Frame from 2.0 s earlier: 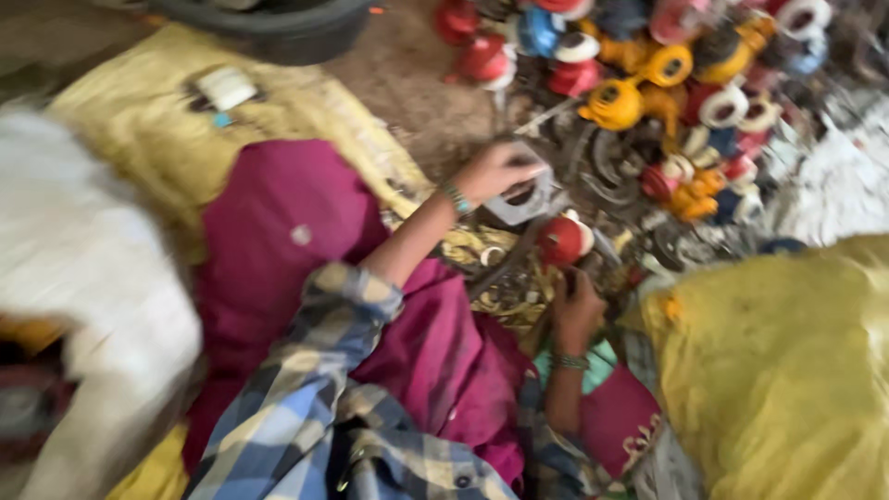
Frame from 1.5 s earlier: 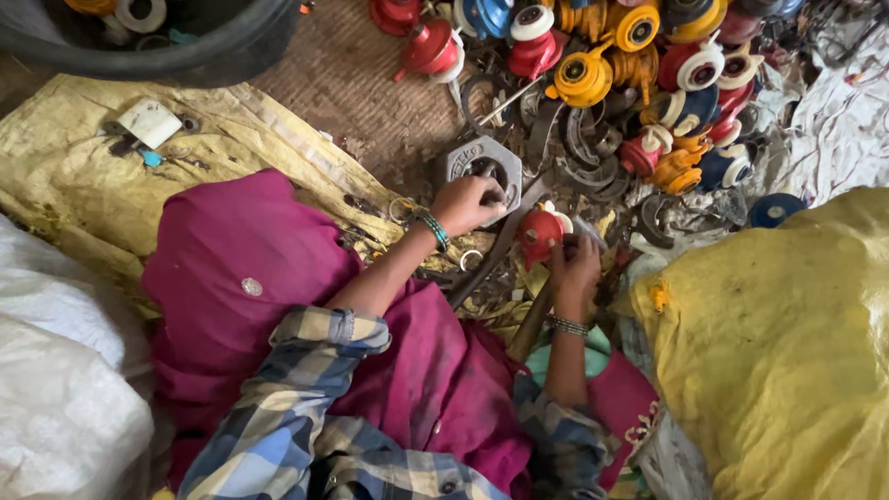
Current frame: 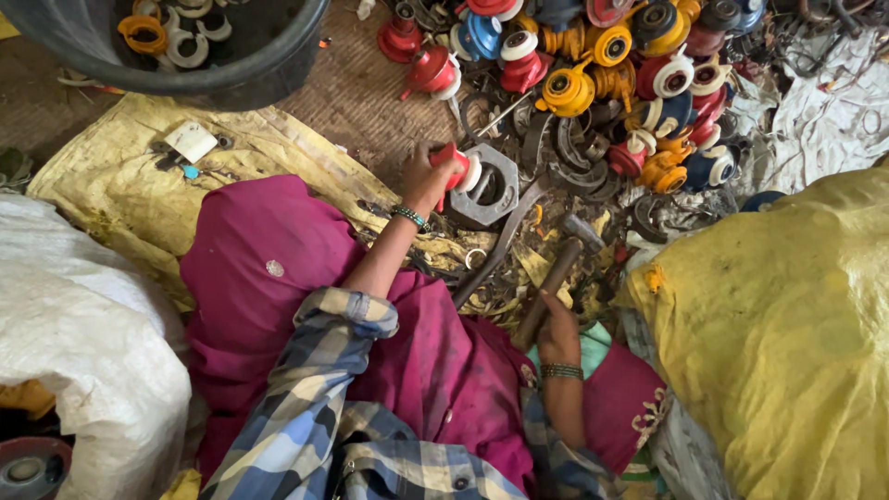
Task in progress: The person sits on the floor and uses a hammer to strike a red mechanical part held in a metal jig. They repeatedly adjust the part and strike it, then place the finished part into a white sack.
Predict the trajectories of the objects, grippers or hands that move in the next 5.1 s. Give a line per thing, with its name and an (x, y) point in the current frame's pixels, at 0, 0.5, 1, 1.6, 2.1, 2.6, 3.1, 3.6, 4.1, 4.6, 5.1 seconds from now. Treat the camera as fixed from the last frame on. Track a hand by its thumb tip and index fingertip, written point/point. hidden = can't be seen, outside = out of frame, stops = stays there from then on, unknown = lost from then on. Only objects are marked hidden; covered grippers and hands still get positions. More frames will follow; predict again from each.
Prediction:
hammer with wooden handle: (558, 272) (567, 264) (523, 220) (644, 189) (612, 191) (514, 208) (485, 208) (537, 223) (499, 233) (498, 234) (647, 232)
left hand: (462, 154)/(446, 142) (452, 135)/(448, 148) (445, 145)/(452, 152) (455, 149)/(460, 149) (456, 149)/(461, 151) (447, 140)/(452, 142) (462, 153)/(465, 150) (431, 133)/(441, 147) (436, 123)/(443, 130) (443, 124)/(450, 147) (439, 123)/(442, 146)
right hand: (546, 287)/(538, 284) (570, 265)/(550, 268) (505, 285)/(537, 269) (568, 265)/(622, 257) (564, 277)/(614, 257) (507, 279)/(536, 260) (504, 265)/(530, 245) (519, 284)/(540, 266) (490, 284)/(508, 281) (490, 280)/(500, 260) (573, 263)/(588, 250)

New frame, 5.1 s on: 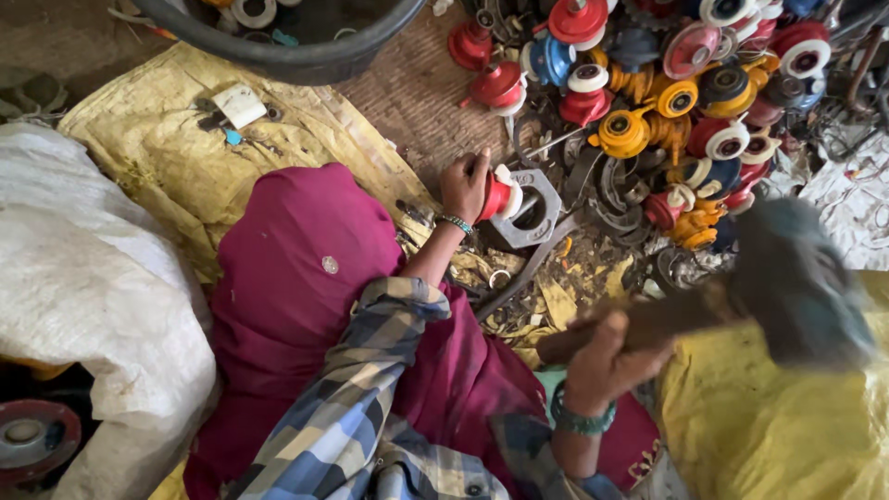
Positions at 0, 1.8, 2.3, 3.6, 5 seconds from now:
red mechanical part with white collar: (497, 194) (500, 194) (479, 189) (493, 255) (527, 238)
hammer with wooden handle: (702, 306) (711, 285) (535, 262) (552, 308) (552, 308)
left hand: (492, 138)/(486, 161) (489, 132)/(484, 163) (464, 123)/(464, 147) (516, 236)/(523, 206) (529, 236)/(536, 221)
right hand: (603, 308)/(618, 298) (623, 323)/(668, 309) (518, 290)/(526, 288) (534, 264)/(532, 245) (549, 272)/(552, 252)

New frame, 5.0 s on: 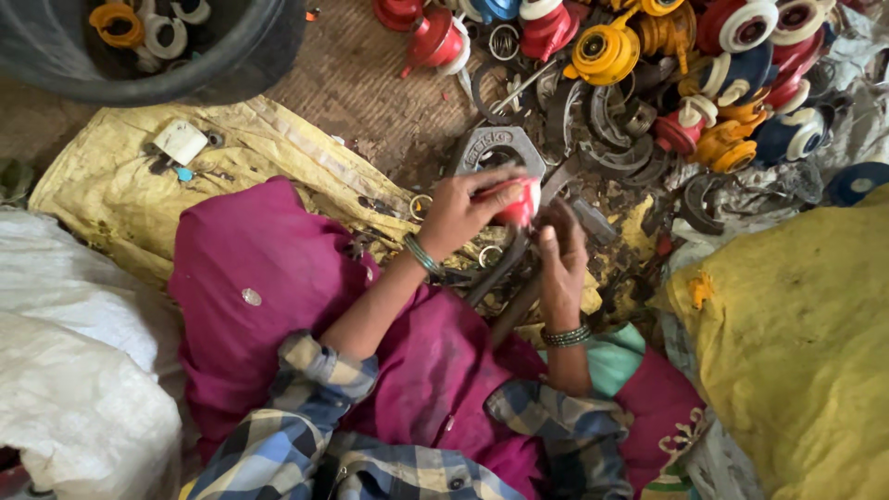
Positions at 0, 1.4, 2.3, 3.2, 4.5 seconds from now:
red mechanical part with white collar: (513, 200) (472, 142) (468, 133) (467, 134) (473, 143)
left hand: (513, 197)/(521, 178) (440, 124)/(452, 119) (435, 104)/(448, 101) (436, 106)/(453, 105) (474, 111)/(461, 123)
right hand: (549, 231)/(553, 207) (510, 218)/(528, 211) (517, 199)/(540, 191) (544, 229)/(546, 215) (571, 260)/(581, 255)

